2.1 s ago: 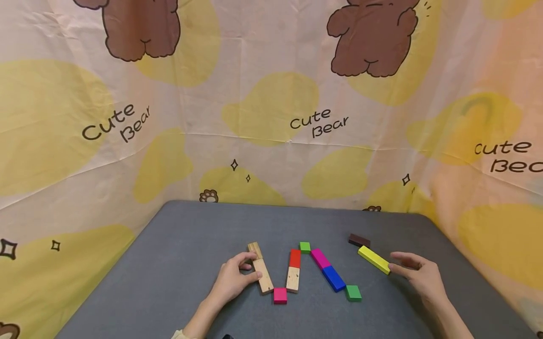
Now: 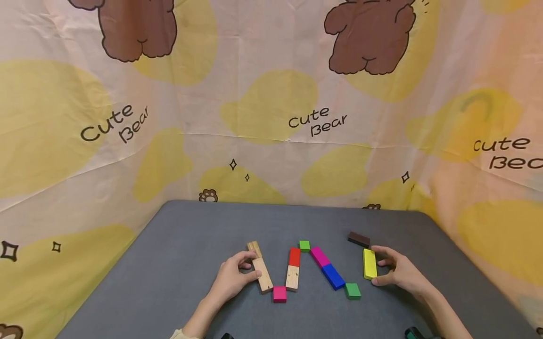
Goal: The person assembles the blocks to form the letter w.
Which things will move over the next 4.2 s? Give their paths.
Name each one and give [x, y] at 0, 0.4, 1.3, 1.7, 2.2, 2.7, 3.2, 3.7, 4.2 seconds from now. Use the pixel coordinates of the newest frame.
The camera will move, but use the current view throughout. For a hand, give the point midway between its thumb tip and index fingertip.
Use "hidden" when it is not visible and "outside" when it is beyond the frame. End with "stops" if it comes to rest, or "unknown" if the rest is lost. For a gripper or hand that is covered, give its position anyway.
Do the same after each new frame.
yellow rectangular block: [369, 264] [370, 265] [364, 265] [363, 268] [363, 270] stops

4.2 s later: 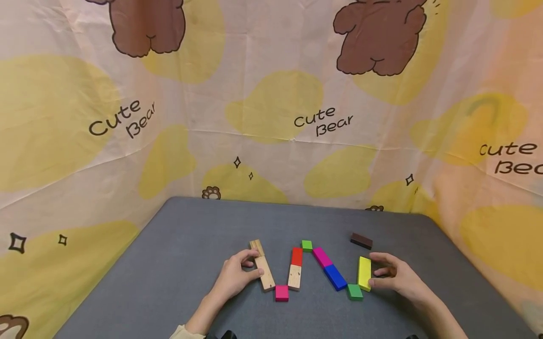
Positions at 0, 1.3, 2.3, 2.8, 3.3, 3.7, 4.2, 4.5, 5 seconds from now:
dark brown rectangular block: [361, 241] [361, 241] [361, 240] [358, 242] [359, 243] [359, 242] [359, 243] [360, 244] [373, 241]
right hand: [366, 267] [372, 259] [367, 242] [365, 244] [358, 240] [357, 242] [358, 243] [359, 242] [369, 240]

